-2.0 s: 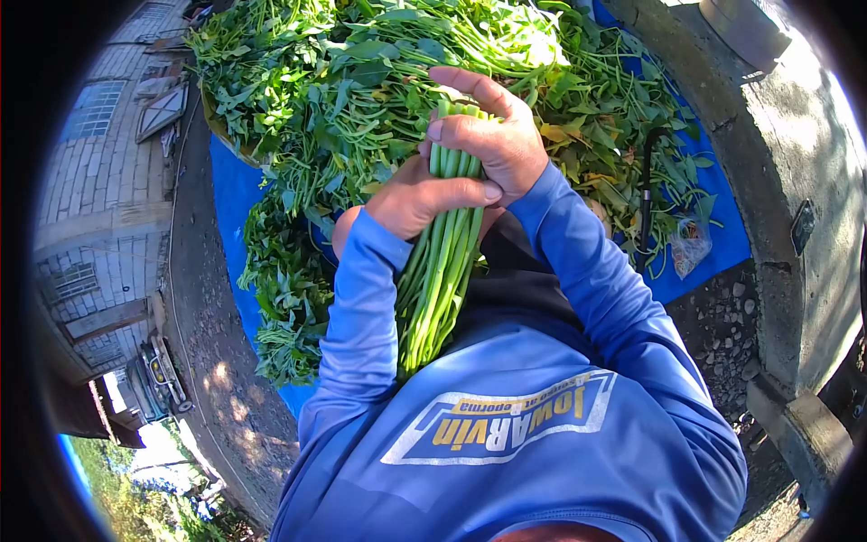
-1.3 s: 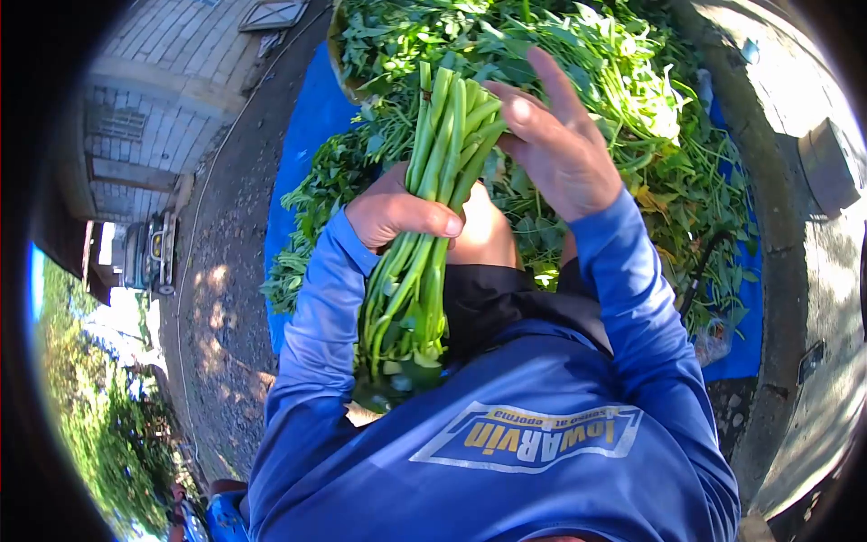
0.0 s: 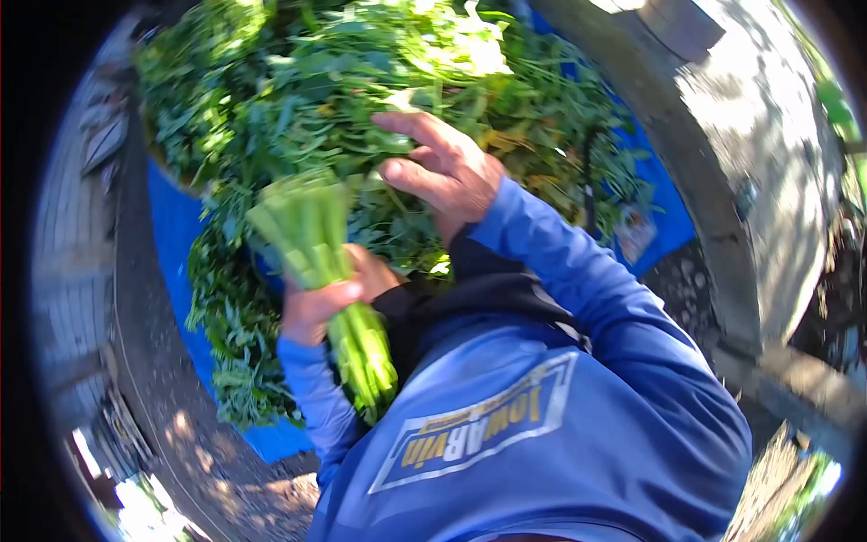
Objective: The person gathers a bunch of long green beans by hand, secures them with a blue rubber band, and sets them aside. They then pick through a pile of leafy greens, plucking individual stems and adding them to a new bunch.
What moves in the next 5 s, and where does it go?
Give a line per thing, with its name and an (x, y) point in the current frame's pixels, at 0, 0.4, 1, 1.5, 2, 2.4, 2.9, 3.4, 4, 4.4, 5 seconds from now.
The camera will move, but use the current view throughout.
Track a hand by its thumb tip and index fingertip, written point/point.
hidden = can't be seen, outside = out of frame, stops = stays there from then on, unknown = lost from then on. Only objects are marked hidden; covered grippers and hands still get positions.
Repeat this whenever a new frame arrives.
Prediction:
thick bunch of long green stalks: (332, 291) (301, 356) (441, 269) (456, 261) (446, 274) (456, 261) (459, 250) (460, 257) (429, 291) (440, 309) (466, 283)
left hand: (353, 288)/(351, 254) (300, 337)/(296, 306) (466, 268)/(449, 245) (481, 265)/(467, 246) (473, 278)/(460, 258) (484, 272)/(467, 239) (491, 265)/(466, 233) (487, 267)/(475, 252) (467, 295)/(465, 260) (479, 299)/(455, 251) (435, 195)/(464, 219)
right hand: (390, 170)/(383, 137) (628, 251)/(627, 250) (635, 205)/(635, 197) (654, 201)/(651, 199) (657, 211)/(654, 209) (643, 207)/(641, 204) (639, 211)/(643, 212) (645, 202)/(652, 203) (509, 267)/(480, 238) (441, 260)/(427, 238) (473, 260)/(456, 228)

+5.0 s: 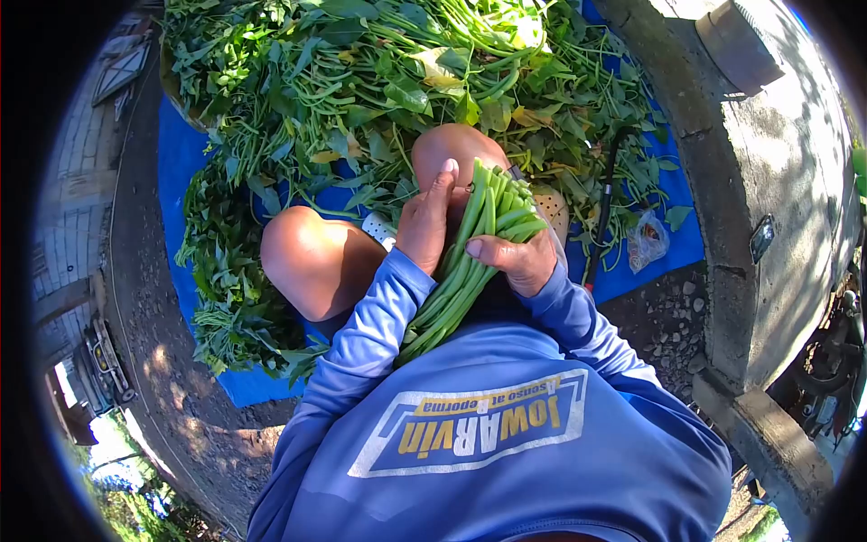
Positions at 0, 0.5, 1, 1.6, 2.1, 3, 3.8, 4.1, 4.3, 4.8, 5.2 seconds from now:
thick bunch of long green stalks: (463, 268) (486, 266) (494, 275) (437, 267) (459, 323) (437, 283) (434, 285) (437, 283) (439, 282) (434, 280) (385, 271)
blue rubber band: hidden hidden (605, 255) (464, 254) (469, 312) (459, 245) (464, 247) (466, 247) (467, 248) (468, 247) (387, 230)
left hand: (446, 165)/(473, 196) (486, 208)/(471, 216) (507, 212)/(481, 225) (417, 237)/(420, 205) (449, 232)/(464, 245) (467, 294)/(458, 236) (473, 290)/(444, 244) (475, 290)/(442, 250) (473, 291)/(445, 244) (479, 274)/(465, 242) (426, 254)/(426, 208)
right hand: (476, 246)/(463, 206) (524, 288)/(512, 228) (632, 282)/(578, 214) (514, 282)/(505, 260) (513, 203)/(468, 238) (507, 220)/(492, 190) (507, 230)/(490, 218) (507, 220)/(494, 199) (506, 205)/(480, 181) (511, 200)/(504, 179) (456, 161)/(463, 112)

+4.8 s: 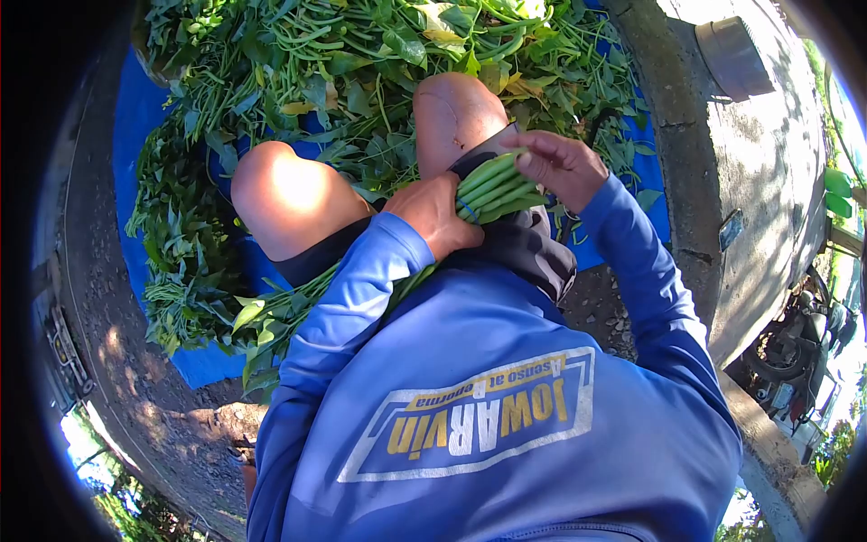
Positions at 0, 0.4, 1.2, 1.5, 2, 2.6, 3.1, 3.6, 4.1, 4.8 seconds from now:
thick bunch of long green stalks: (427, 241) (380, 207) (341, 189) (295, 191) (324, 163) (97, 255) (115, 314) (256, 360) (117, 230) (157, 212)
blue rubber band: (466, 207) (398, 178) (305, 199) (187, 237) (225, 195) hidden hidden (185, 435) (90, 324) hidden
left hand: (478, 237)/(461, 202) (445, 208)/(442, 158) (349, 256)/(337, 159) (249, 257)/(196, 185) (276, 219)/(200, 208) unknown
right hand: (524, 161)/(513, 140) (503, 108)/(499, 62) (249, 86)/outside unknown

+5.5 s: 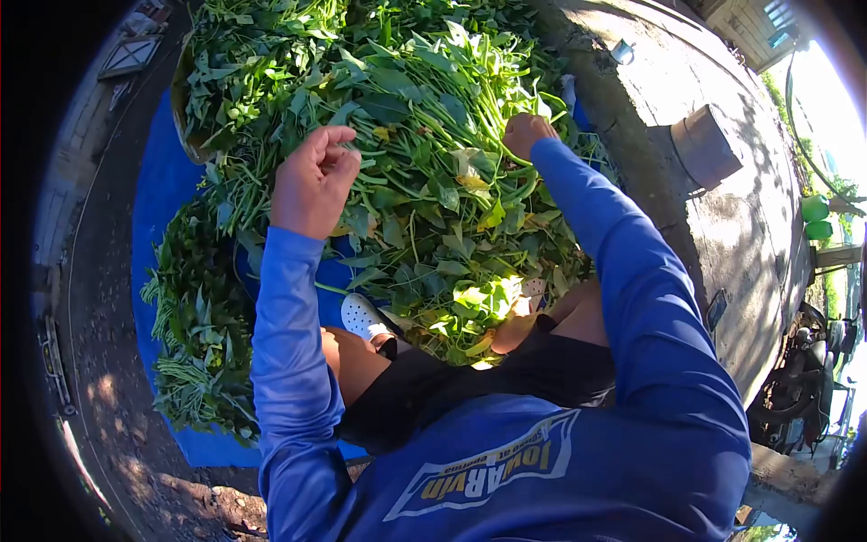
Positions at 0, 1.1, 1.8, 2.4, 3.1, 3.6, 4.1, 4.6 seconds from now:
leafy green stem with thick curved stalk: (512, 135) (483, 84) (360, 132) (264, 139) (290, 140) (220, 138) (273, 121) (314, 129)
left hand: (356, 155)/(353, 141) (369, 140)/(375, 137) (362, 126)/(375, 136) (240, 113)/(258, 105) (278, 120)/(293, 114) (202, 132)/(220, 117) (262, 122)/(266, 99) (305, 117)/(319, 113)
right hand: (510, 136)/(512, 135) (499, 98)/(488, 85) (400, 197)/(396, 164) (383, 197)/(376, 170) (382, 240)/(393, 234) (453, 160)/(394, 172) (359, 120)/(354, 122) (356, 138)/(355, 135)

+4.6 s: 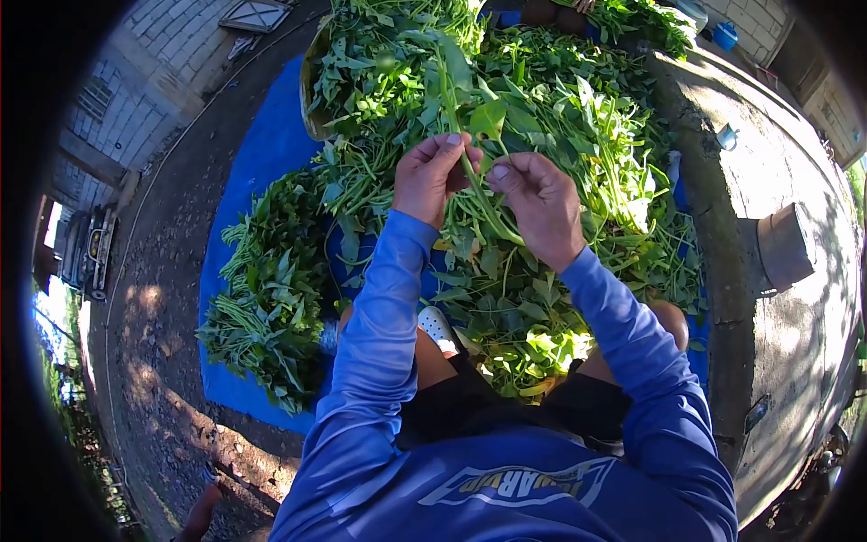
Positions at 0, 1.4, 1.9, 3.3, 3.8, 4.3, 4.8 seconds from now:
leafy green stem with thick curved stalk: (462, 152) (465, 153) (448, 137) (522, 177) (480, 193) (416, 184) (413, 178)
leafy green stem with hooked end: hidden (626, 156) (598, 130) (545, 161) (486, 188) (422, 190) (418, 182)
left hand: (456, 138)/(466, 138) (472, 138)/(476, 143) (484, 119)/(477, 130) (535, 184)/(536, 200) (500, 157)/(498, 187) (414, 128)/(420, 164) (418, 131)/(415, 165)
right hand: (499, 172)/(497, 169) (618, 145)/(619, 141) (598, 128)/(601, 120) (549, 153)/(549, 140) (592, 123)/(590, 109) (557, 189)/(550, 183) (612, 168)/(609, 168)

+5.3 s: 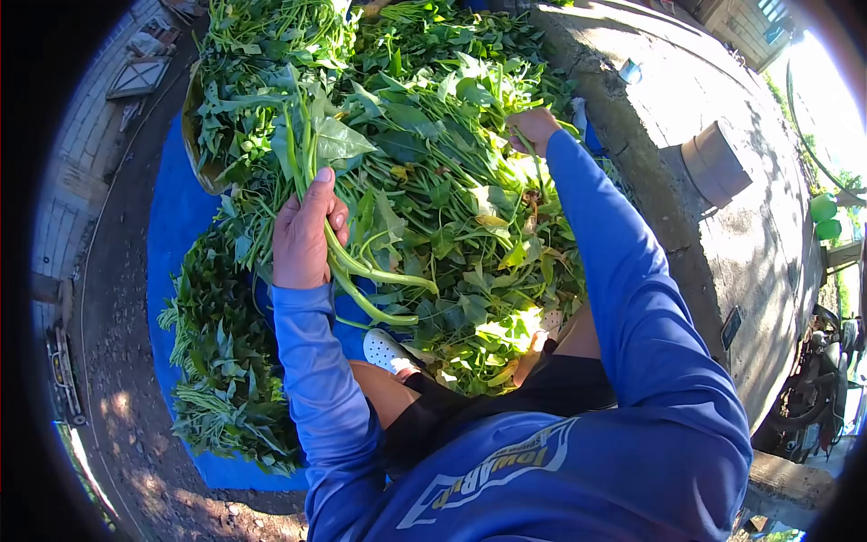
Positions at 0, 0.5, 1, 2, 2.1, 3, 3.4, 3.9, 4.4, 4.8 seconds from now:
leafy green stem with thick curved stalk: (314, 217) (334, 240) (337, 238) (330, 236) (309, 229) (284, 236) (283, 244) (290, 246) (300, 245) (317, 237)
leafy green stem with hooked end: (322, 217) (342, 235) (348, 237) (339, 236) (317, 226) (291, 231) (290, 239) (296, 242) (307, 241) (325, 232)
thin leafy green stem: (520, 135) (506, 155) (485, 164) (345, 232) (322, 226) (297, 227) (297, 238) (301, 238) (313, 236) (330, 226)
handful of leafy greens: hidden hidden hidden (457, 157) (457, 157) (452, 103) (382, 229) stops
long green stem with narrow leaves: hidden hidden hidden hidden hidden hidden hidden (491, 135) (548, 90) (465, 121)
left hand: (321, 168)/(325, 203) (347, 186)/(354, 214) (360, 203)/(361, 226) (334, 192)/(348, 215) (314, 185)/(325, 208) (285, 182)/(305, 208) (288, 196)/(303, 218) (300, 198)/(311, 218) (308, 201)/(322, 221) (339, 206)/(344, 219)
right hand: (505, 116)/(509, 126) (513, 160)/(504, 154) (491, 197)/(491, 185) (436, 208)/(436, 199) (481, 173)/(485, 165) (470, 117)/(497, 84) (478, 130)/(480, 127) (470, 135)/(473, 141) (549, 84)/(534, 88) (498, 189)/(483, 175)

